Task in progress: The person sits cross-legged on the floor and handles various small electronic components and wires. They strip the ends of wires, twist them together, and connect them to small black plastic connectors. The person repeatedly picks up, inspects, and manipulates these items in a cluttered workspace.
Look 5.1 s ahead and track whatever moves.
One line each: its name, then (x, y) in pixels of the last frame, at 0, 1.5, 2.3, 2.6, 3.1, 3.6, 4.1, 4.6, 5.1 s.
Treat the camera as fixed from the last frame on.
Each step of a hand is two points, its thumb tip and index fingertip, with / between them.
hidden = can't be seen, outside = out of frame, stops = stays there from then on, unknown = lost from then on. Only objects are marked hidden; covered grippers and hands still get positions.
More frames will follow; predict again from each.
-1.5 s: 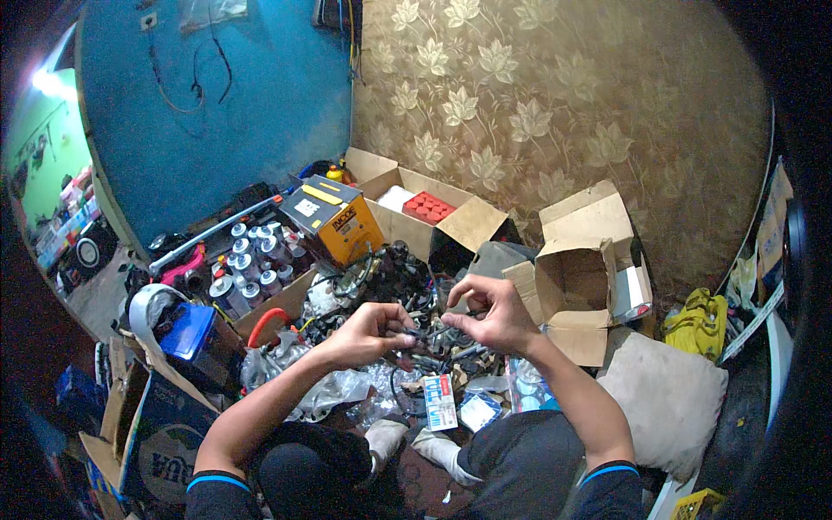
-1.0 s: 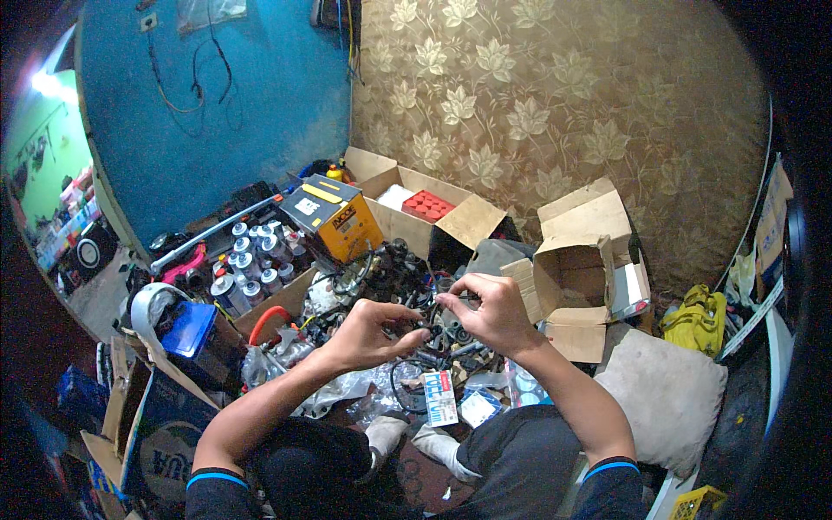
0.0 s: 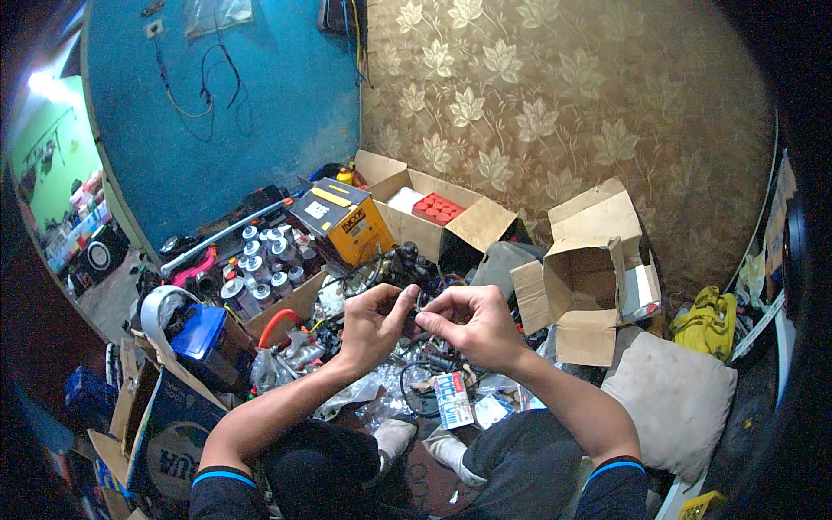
small black wire bundle with connectors: (420, 302) (434, 298) (442, 288) (441, 295) (431, 311) (433, 324) (440, 317) stops
left hand: (415, 290)/(409, 306) (430, 311)/(428, 295) (449, 321)/(435, 288) (448, 325)/(433, 300) (431, 316)/(431, 305) (419, 326)/(413, 321) (426, 322)/(434, 315) (424, 318)/(431, 323) (441, 330)/(438, 315)
right hand: (422, 319)/(426, 320) (439, 310)/(442, 293) (444, 290)/(442, 279) (440, 296)/(443, 289) (446, 321)/(436, 314) (454, 341)/(479, 334) (458, 305)/(484, 309) (473, 293)/(489, 297) (461, 302)/(468, 296)

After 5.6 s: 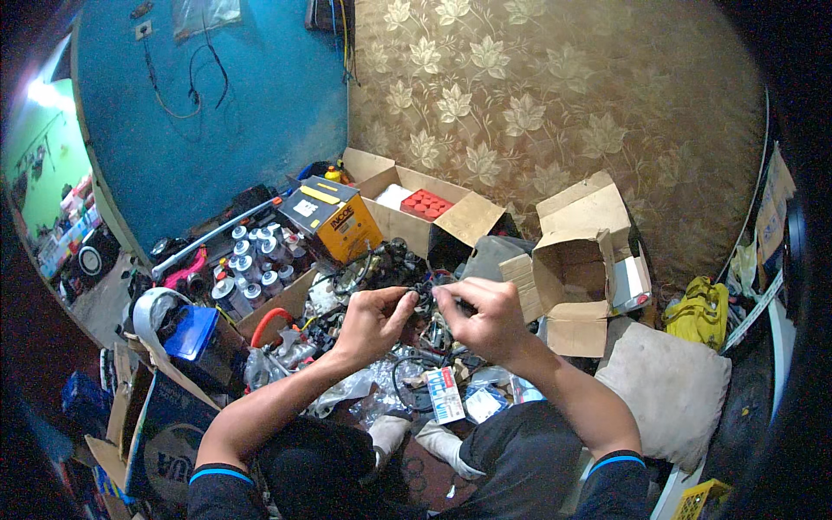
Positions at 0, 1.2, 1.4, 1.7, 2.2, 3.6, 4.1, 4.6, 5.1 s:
small black wire bundle with connectors: (426, 296) (423, 292) (420, 291) (424, 293) (436, 297) (441, 323) (438, 310) (448, 312) (443, 307)
left hand: (414, 295)/(418, 301) (425, 304)/(425, 299) (424, 303)/(422, 297) (422, 303)/(419, 289) (424, 308)/(429, 293) (428, 322)/(433, 316) (428, 315)/(429, 314) (439, 325)/(436, 337) (431, 296)/(420, 328)
right hand: (441, 294)/(449, 297) (435, 314)/(440, 307) (434, 310)/(441, 304) (429, 312)/(437, 285) (434, 310)/(440, 286) (451, 343)/(449, 325) (449, 322)/(460, 311) (467, 302)/(466, 290) (456, 294)/(459, 289)

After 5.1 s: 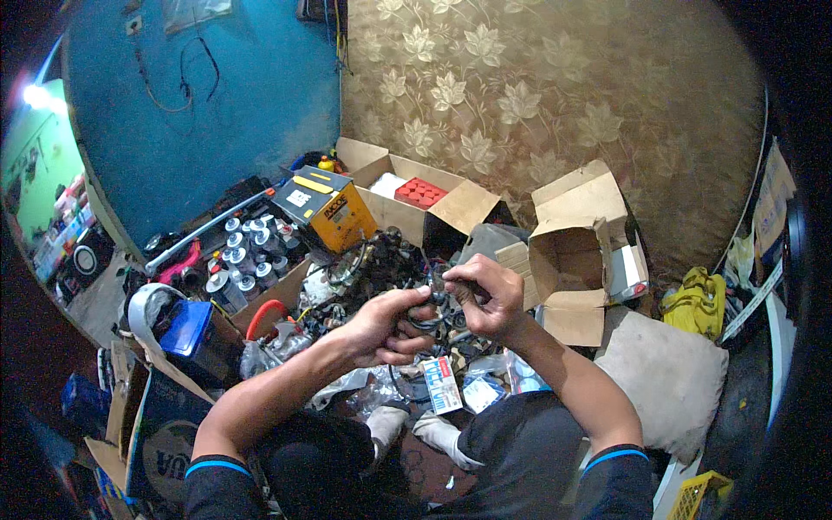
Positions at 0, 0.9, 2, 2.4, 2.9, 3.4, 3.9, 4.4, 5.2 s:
small black wire bundle with connectors: (438, 296) (424, 285) (422, 285) (424, 291) (431, 285) (433, 305) (430, 299) (419, 290) (423, 271)
left hand: (425, 286)/(415, 319) (420, 286)/(405, 301) (417, 296)/(422, 299) (423, 302)/(417, 298) (433, 315)/(415, 298) (433, 322)/(424, 311) (431, 319)/(423, 311) (419, 302)/(413, 306) (428, 302)/(418, 285)
right hand: (452, 284)/(454, 278) (435, 279)/(439, 283) (432, 297)/(423, 260) (432, 302)/(431, 281) (435, 287)/(432, 270) (440, 312)/(428, 296) (434, 307)/(425, 286) (434, 311)/(420, 289) (428, 278)/(430, 275)

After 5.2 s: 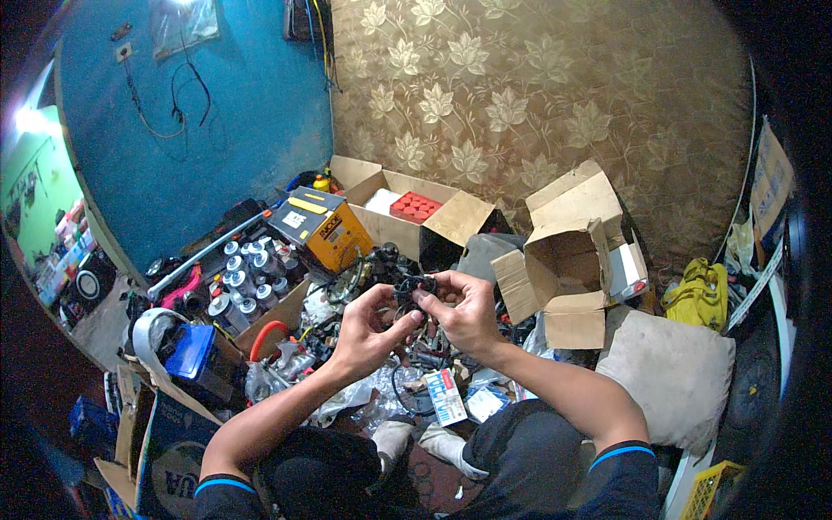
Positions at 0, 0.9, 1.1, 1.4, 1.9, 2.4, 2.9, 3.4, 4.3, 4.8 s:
small black wire bundle with connectors: (413, 287) (409, 280) (406, 268) (491, 257) (590, 479) (566, 483) hidden hidden hidden hidden
black rubber hose: (394, 383) (394, 383) (394, 383) (394, 383) (394, 383) (394, 383) (394, 383) (394, 383) (418, 386) (397, 409)
left hand: (420, 317)/(409, 301) (406, 290)/(407, 287) (404, 279)/(405, 274) (425, 271)/(425, 261) (426, 287)/(430, 280) (397, 304)/(399, 301) (364, 325)/(366, 321) (401, 378)/(395, 359) (379, 361)/(371, 367) (339, 341)/(339, 354)
right hand: (419, 294)/(421, 291) (418, 286)/(413, 270) (428, 278)/(420, 264) (514, 257)/(505, 252) (598, 481)/(596, 483) (567, 477)/(571, 474) (530, 400)/(531, 396) (423, 383)/(422, 380) (432, 379)/(438, 364) (454, 369)/(453, 367)

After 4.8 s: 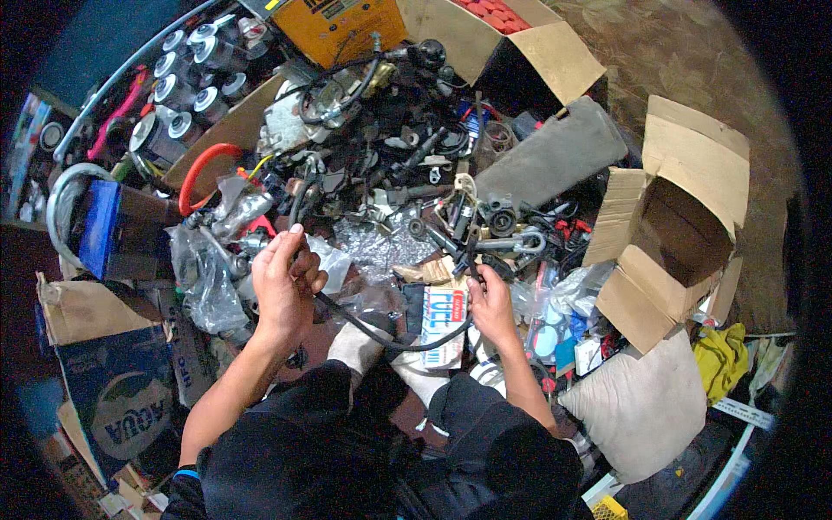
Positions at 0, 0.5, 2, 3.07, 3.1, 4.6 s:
black rubber hose: (377, 338) (355, 319) (445, 318) (450, 399) (446, 406) (440, 282)
left hand: (295, 226)/(293, 255) (346, 240)/(354, 252) (432, 335)/(402, 330) (451, 350)/(457, 299) (450, 349)/(456, 302) (440, 291)/(415, 288)
right hand: (473, 279)/(471, 273) (464, 301)/(460, 292) (472, 301)/(467, 300) (455, 307)/(441, 340) (453, 306)/(439, 340) (463, 287)/(464, 276)

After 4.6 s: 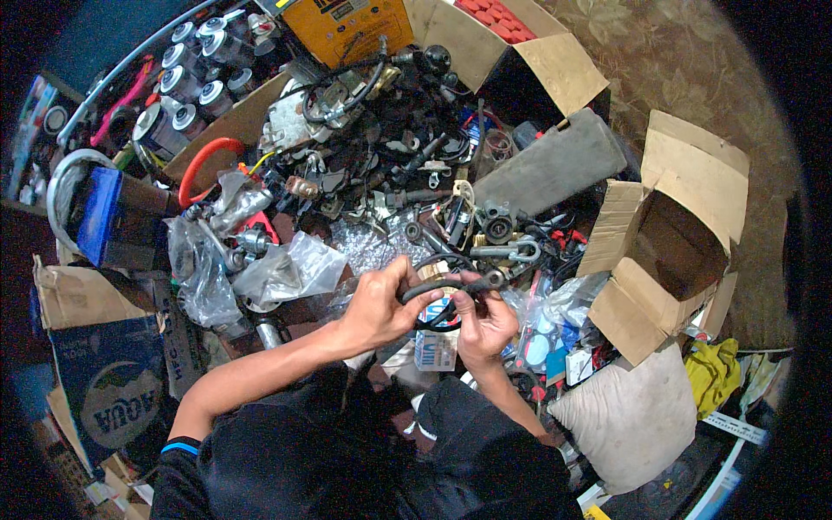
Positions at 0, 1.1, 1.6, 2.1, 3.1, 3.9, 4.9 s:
black rubber hose: (435, 286) (421, 328) (413, 334) (411, 327) (426, 326) (401, 360) (408, 350)
left hand: (435, 295)/(411, 290) (421, 310)/(399, 311) (420, 287)/(421, 294) (416, 304)/(415, 277) (389, 339)/(389, 323) (337, 375)/(347, 357) (409, 374)/(390, 354)
right hand: (458, 291)/(460, 281) (424, 337)/(425, 316) (438, 319)/(418, 321) (431, 297)/(419, 298) (413, 327)/(411, 334) (420, 367)/(428, 360) (415, 349)/(425, 355)

